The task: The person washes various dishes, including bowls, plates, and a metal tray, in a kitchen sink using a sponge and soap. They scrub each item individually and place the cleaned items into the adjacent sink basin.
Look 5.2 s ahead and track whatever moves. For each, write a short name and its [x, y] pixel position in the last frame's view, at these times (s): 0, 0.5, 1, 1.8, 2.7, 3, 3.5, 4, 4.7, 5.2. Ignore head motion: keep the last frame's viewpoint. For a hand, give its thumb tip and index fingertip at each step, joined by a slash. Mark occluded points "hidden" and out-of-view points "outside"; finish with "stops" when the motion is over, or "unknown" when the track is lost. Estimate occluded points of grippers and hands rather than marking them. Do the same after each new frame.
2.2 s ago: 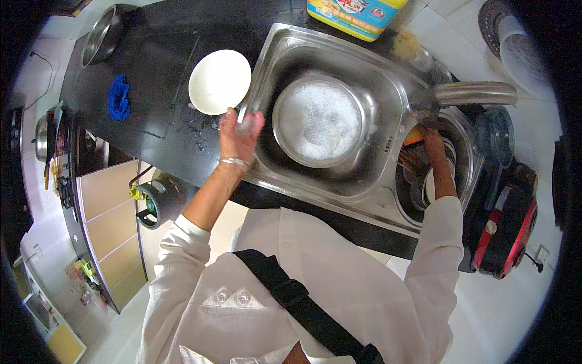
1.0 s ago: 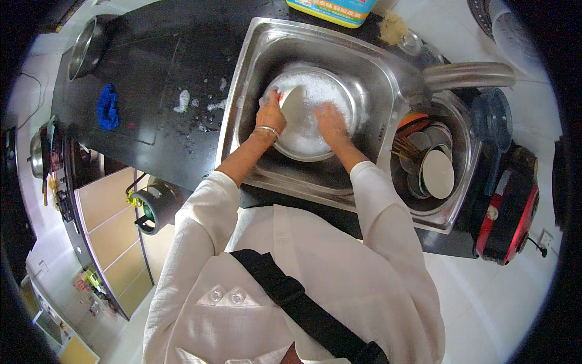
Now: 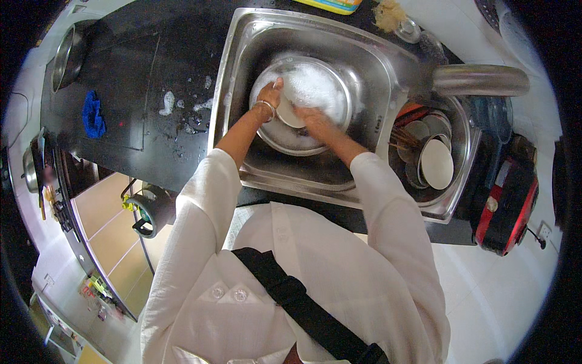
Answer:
white bowl with red flower: [293, 106] [296, 104] [292, 101] [292, 105] [297, 106] [295, 103] [290, 105] [295, 111] [300, 120] [297, 103]
left hand: [281, 76]/[275, 83] [283, 96]/[281, 88] [282, 92]/[281, 90] [280, 98]/[282, 92] [282, 94]/[283, 89] [286, 91]/[277, 85] [287, 127]/[288, 123] [301, 128]/[302, 121] [294, 124]/[296, 119] [292, 112]/[293, 105]
right hand: [300, 124]/[289, 107] [310, 122]/[305, 116] [309, 119]/[304, 115] [303, 129]/[298, 120] [304, 125]/[301, 122] [296, 125]/[292, 119] [320, 106]/[318, 97] [297, 105]/[292, 95] [317, 92]/[310, 96] [317, 96]/[307, 95]

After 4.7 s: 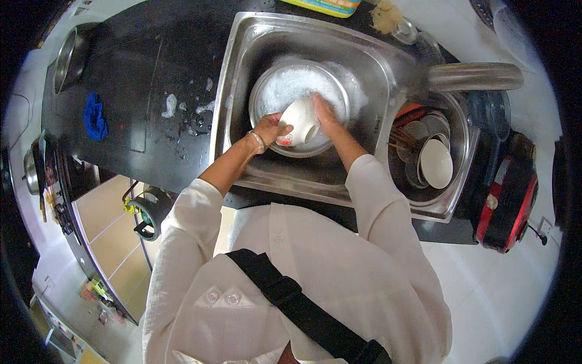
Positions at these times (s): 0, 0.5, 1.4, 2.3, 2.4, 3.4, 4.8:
white bowl with red flower: [298, 122] [296, 105] [291, 104] [301, 103] [308, 103] [413, 135] [438, 164]
left hand: [293, 126]/[295, 121] [291, 115]/[291, 108] [291, 113]/[289, 108] [299, 115]/[298, 105] [302, 119]/[301, 108] [293, 141]/[299, 138] [283, 150]/[283, 143]
right hand: [315, 94]/[308, 98] [315, 99]/[305, 98] [310, 95]/[320, 87] [316, 105]/[297, 114] [318, 108]/[318, 118] [424, 156]/[438, 145] [452, 167]/[463, 167]

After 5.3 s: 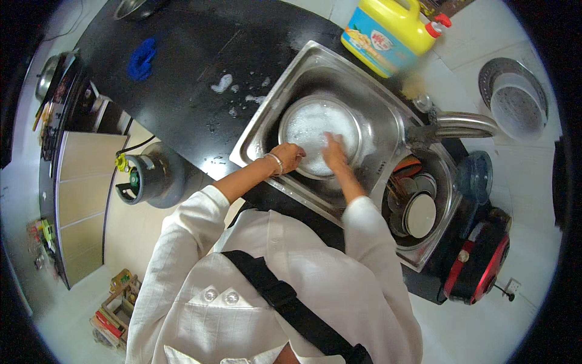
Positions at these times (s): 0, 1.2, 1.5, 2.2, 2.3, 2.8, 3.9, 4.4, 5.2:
white dishcloth: hidden [311, 139] [300, 145] [306, 134] [301, 133] [298, 128] [426, 202] [424, 205] [421, 209]
left hand: [298, 159]/[302, 155] [299, 156]/[300, 154] [298, 149]/[299, 143] [303, 122]/[318, 127] [298, 117]/[316, 118] [294, 109]/[303, 115] [306, 141]/[301, 137] [289, 144]/[283, 134] [303, 151]/[289, 129]
right hand: [325, 149]/[325, 135] [321, 134]/[321, 132] [312, 136]/[311, 135] [311, 124]/[313, 120] [308, 126]/[305, 118] [309, 126]/[304, 123] [429, 196]/[429, 194] [450, 137]/[455, 136] [377, 160]/[390, 152]

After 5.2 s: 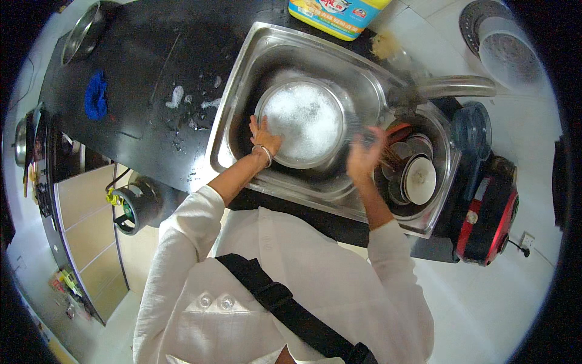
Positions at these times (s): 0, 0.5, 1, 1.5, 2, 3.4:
steel wool scrubber: [366, 138] [307, 118] [324, 66] [340, 69] [325, 63] [273, 58]
left hand: [282, 138]/[263, 118] [280, 138]/[261, 118] [276, 137]/[256, 116] [277, 140]/[255, 115] [278, 141]/[255, 117] [273, 142]/[248, 123]
right hand: [361, 135]/[375, 125] [301, 133]/[298, 121] [315, 67]/[326, 59] [324, 71]/[336, 65] [313, 60]/[320, 59] [287, 57]/[293, 59]

